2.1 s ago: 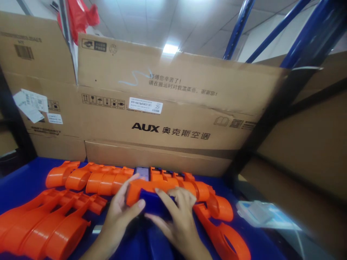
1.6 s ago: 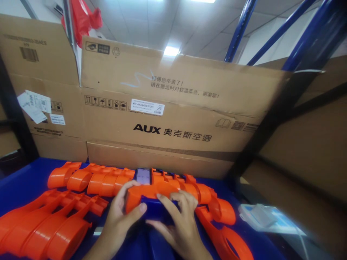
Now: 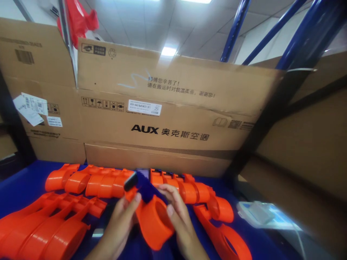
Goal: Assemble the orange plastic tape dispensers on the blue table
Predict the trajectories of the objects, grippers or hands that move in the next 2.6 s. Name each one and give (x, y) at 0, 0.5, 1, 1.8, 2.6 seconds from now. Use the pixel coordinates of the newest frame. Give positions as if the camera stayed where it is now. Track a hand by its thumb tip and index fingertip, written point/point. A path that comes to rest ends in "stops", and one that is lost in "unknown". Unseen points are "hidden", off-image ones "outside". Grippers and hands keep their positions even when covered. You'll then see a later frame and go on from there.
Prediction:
orange tape dispenser: (152, 215) (148, 202) (208, 169) (220, 188) (224, 192)
left hand: (140, 193)/(142, 192) (135, 188)/(139, 207) (138, 191)/(144, 193) stops
right hand: (165, 206)/(161, 188) (156, 221)/(161, 201) (211, 173)/(212, 174) (221, 185)/(226, 186) (197, 181)/(200, 182)

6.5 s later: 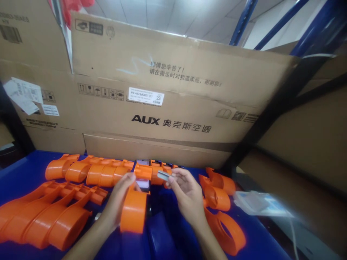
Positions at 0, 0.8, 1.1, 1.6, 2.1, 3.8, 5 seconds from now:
orange tape dispenser: (134, 204) (142, 215) (138, 215) (145, 222) (138, 212) (133, 207) (145, 227)
left hand: (136, 175)/(137, 189) (141, 180)/(142, 191) (140, 179)/(143, 195) (146, 185)/(146, 196) (139, 178)/(138, 189) (133, 175)/(129, 186) (151, 195)/(150, 184)
right hand: (169, 178)/(171, 172) (169, 178)/(170, 174) (169, 179)/(169, 176) (166, 181)/(165, 178) (166, 181)/(163, 174) (146, 205)/(146, 203) (158, 195)/(152, 181)

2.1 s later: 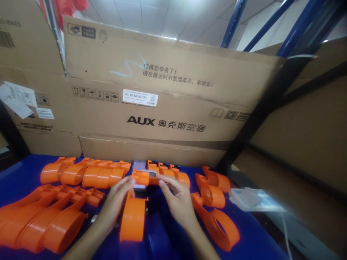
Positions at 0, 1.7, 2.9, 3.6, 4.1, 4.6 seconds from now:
orange tape dispenser: (133, 212) (128, 207) (140, 226) (134, 225) stops
shiny black plate: hidden hidden (145, 187) (138, 182) stops
left hand: (134, 179)/(133, 189) (128, 176)/(125, 187) (147, 194)/(146, 184) (141, 187)/(141, 183) stops
right hand: (161, 180)/(158, 174) (143, 205)/(142, 203) (153, 194)/(147, 181) (153, 203)/(152, 203) (159, 187)/(158, 187) (159, 197)/(157, 191)

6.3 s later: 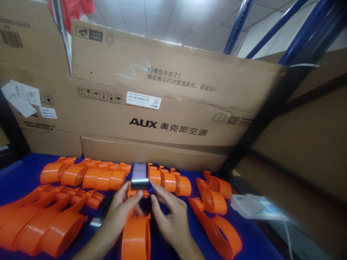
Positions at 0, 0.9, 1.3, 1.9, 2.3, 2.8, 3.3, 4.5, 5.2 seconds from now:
orange tape dispenser: (137, 230) (138, 229) (138, 229) (142, 236) (140, 239) (128, 228) (132, 229) (147, 225) (159, 208)
shiny black plate: (140, 185) (140, 184) (140, 184) (148, 195) hidden hidden hidden hidden hidden
blue plastic guard: (152, 190) (150, 192) (149, 192) (158, 205) (152, 206) (127, 182) (129, 185) hidden hidden
blue plastic guard: hidden hidden hidden hidden hidden hidden (169, 197) hidden (162, 190)
left hand: (144, 189)/(143, 184) (143, 190)/(142, 183) (143, 190)/(142, 184) (156, 212)/(153, 187) (154, 207)/(154, 190) (128, 180)/(143, 182) (134, 181)/(147, 182) (138, 185)/(151, 184) (140, 193)/(134, 177)
right hand: (154, 197)/(151, 184) (149, 201)/(150, 188) (154, 200)/(149, 196) (161, 194)/(153, 186) (154, 197)/(156, 195) (155, 210)/(153, 209) (165, 198)/(162, 194) unknown

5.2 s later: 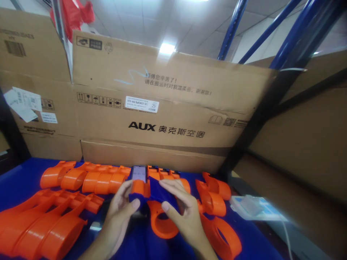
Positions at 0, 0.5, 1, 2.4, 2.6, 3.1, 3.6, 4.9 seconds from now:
orange tape dispenser: (157, 210) (156, 207) (149, 201) (147, 188) (146, 188) (160, 223) (149, 198) (198, 188)
shiny black plate: hidden hidden hidden hidden hidden (133, 202) (123, 180) hidden
blue plastic guard: (160, 192) (159, 195) (158, 196) (151, 203) (150, 202) (148, 198) (139, 185) hidden
left hand: (139, 196)/(133, 180) (141, 198)/(133, 180) (137, 200)/(130, 177) (137, 195)/(128, 179) (137, 194)/(129, 178) (140, 204)/(141, 191) (129, 181)/(135, 187) (137, 190)/(140, 189)
right hand: (162, 201)/(160, 183) (159, 202)/(157, 184) (158, 205)/(161, 179) (152, 210)/(153, 188) (152, 211)/(153, 187) (164, 195)/(154, 190) (156, 213)/(160, 189) (195, 182)/(204, 175)

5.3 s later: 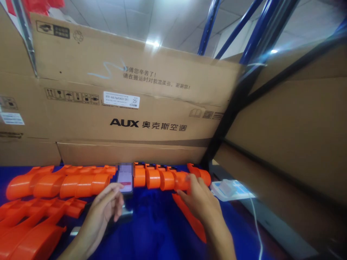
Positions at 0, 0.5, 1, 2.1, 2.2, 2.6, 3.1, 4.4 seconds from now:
orange tape dispenser: (190, 217) (191, 227) (142, 201) (92, 215) (91, 215) (91, 215) (92, 214) (95, 218)
small metal blade: hidden hidden hidden hidden hidden (127, 220) (125, 217) (133, 213)
left hand: (118, 188)/(122, 187) (119, 188)/(123, 188) (127, 198)/(133, 184) (107, 179)/(112, 188) (107, 178)/(111, 187) (106, 177)/(111, 187) (107, 178)/(111, 189) (110, 180)/(117, 193)
right hand: (181, 189)/(185, 180) (186, 207)/(185, 207) (159, 183)/(165, 193) (138, 212)/(128, 215) (139, 210)/(129, 215) (137, 215)/(129, 218) (131, 221)/(130, 217) (138, 201)/(138, 206)

